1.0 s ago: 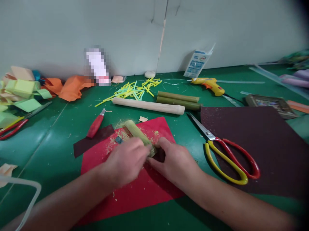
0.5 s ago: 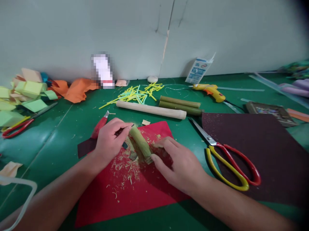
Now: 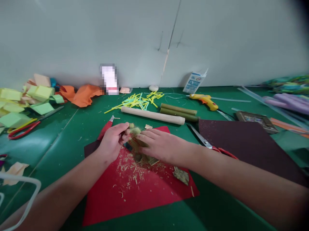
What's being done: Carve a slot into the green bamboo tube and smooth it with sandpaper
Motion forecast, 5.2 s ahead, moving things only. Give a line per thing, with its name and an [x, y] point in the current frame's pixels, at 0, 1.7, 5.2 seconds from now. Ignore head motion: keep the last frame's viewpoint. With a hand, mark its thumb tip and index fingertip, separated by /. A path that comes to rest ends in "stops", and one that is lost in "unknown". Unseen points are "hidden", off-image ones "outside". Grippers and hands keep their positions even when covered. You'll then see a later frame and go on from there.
short green bamboo tube with slot: [137, 139] [156, 154] [156, 159]
left hand: [129, 124]/[130, 128] [142, 148]/[147, 144] unknown
right hand: [148, 148]/[140, 149] [161, 159]/[161, 154] [159, 169]/[161, 165]

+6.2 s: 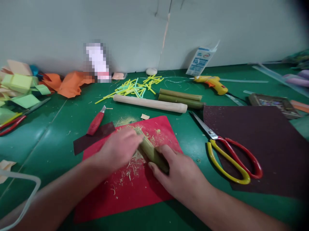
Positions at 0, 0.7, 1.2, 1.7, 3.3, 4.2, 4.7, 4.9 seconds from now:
right hand: [156, 163]/[159, 159] [156, 162]/[158, 159] [155, 162]/[158, 158] [156, 162]/[158, 158] [156, 163]/[158, 158] [156, 162]/[158, 151] stops

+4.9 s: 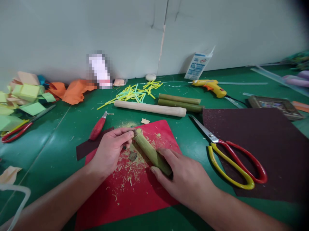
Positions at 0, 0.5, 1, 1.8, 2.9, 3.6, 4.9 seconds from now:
small folded sandpaper piece: [133, 133] [128, 136] [130, 144] [125, 140] [123, 137] [126, 143] [140, 136]
left hand: [134, 133]/[135, 131] [137, 138]/[138, 133] [135, 141]/[143, 135] [136, 139]/[136, 136] [133, 136]/[132, 136] [135, 140]/[137, 135] [140, 147]/[142, 144]

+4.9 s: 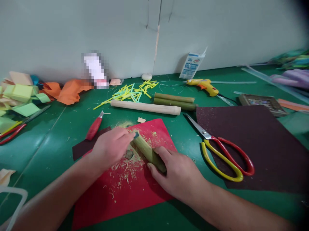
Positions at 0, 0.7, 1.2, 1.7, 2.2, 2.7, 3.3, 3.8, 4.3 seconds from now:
short green bamboo tube with slot: [149, 153] [150, 152] [149, 152] [150, 152] [144, 146] stops
left hand: [136, 146]/[139, 142] [139, 152]/[146, 145] [138, 150]/[144, 143] [138, 149]/[144, 142] [135, 146]/[141, 139] [132, 141]/[138, 135] [134, 144]/[139, 137] [133, 144]/[140, 138] [132, 141]/[137, 135]
right hand: [153, 164]/[155, 158] [153, 163]/[155, 158] [153, 164]/[154, 156] [152, 162]/[155, 158] [156, 163]/[156, 154] [155, 159]/[156, 156] stops

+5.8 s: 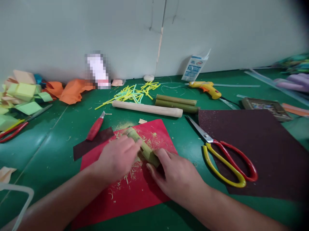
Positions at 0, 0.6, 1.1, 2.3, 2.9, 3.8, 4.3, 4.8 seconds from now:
short green bamboo tube with slot: [146, 150] [145, 149] [146, 149] [147, 150] [153, 145] stops
left hand: [133, 144]/[138, 139] [135, 146]/[140, 140] [134, 146]/[140, 140] [130, 140]/[136, 134] [129, 139]/[133, 134] [126, 136]/[131, 132] [128, 140]/[133, 135] [131, 143]/[137, 140]
right hand: [152, 163]/[156, 161] [153, 162]/[157, 161] [153, 162]/[157, 161] [154, 162]/[158, 161] [166, 156]/[170, 155] [161, 152]/[156, 145] [161, 155]/[156, 147] [167, 155]/[161, 147]

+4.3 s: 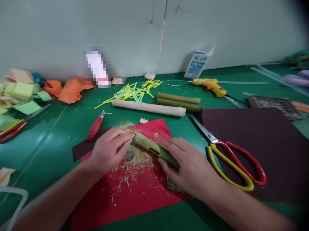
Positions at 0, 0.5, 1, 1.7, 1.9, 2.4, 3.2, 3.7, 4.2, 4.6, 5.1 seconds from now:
short green bamboo tube with slot: [154, 148] [155, 149] [153, 149] [151, 145] [150, 146] [151, 145] [151, 145] [150, 145] stops
small folded sandpaper piece: [132, 136] [135, 139] [135, 144] [127, 146] [125, 145] [127, 146] [129, 148] [127, 144] [125, 140] [125, 147] [123, 145]
left hand: [128, 141]/[133, 136] [132, 145]/[138, 141] [134, 146]/[138, 143] [137, 146]/[140, 143] [136, 144]/[139, 142] [136, 144]/[139, 144] [138, 144]/[142, 145] [137, 146]/[142, 145] [134, 137]/[136, 138] [135, 143]/[138, 144] [135, 140]/[136, 143]
right hand: [163, 157]/[158, 148] [169, 157]/[163, 148] [152, 155]/[151, 147] [147, 150]/[145, 142] [147, 149]/[145, 142] [146, 150]/[147, 143] stops

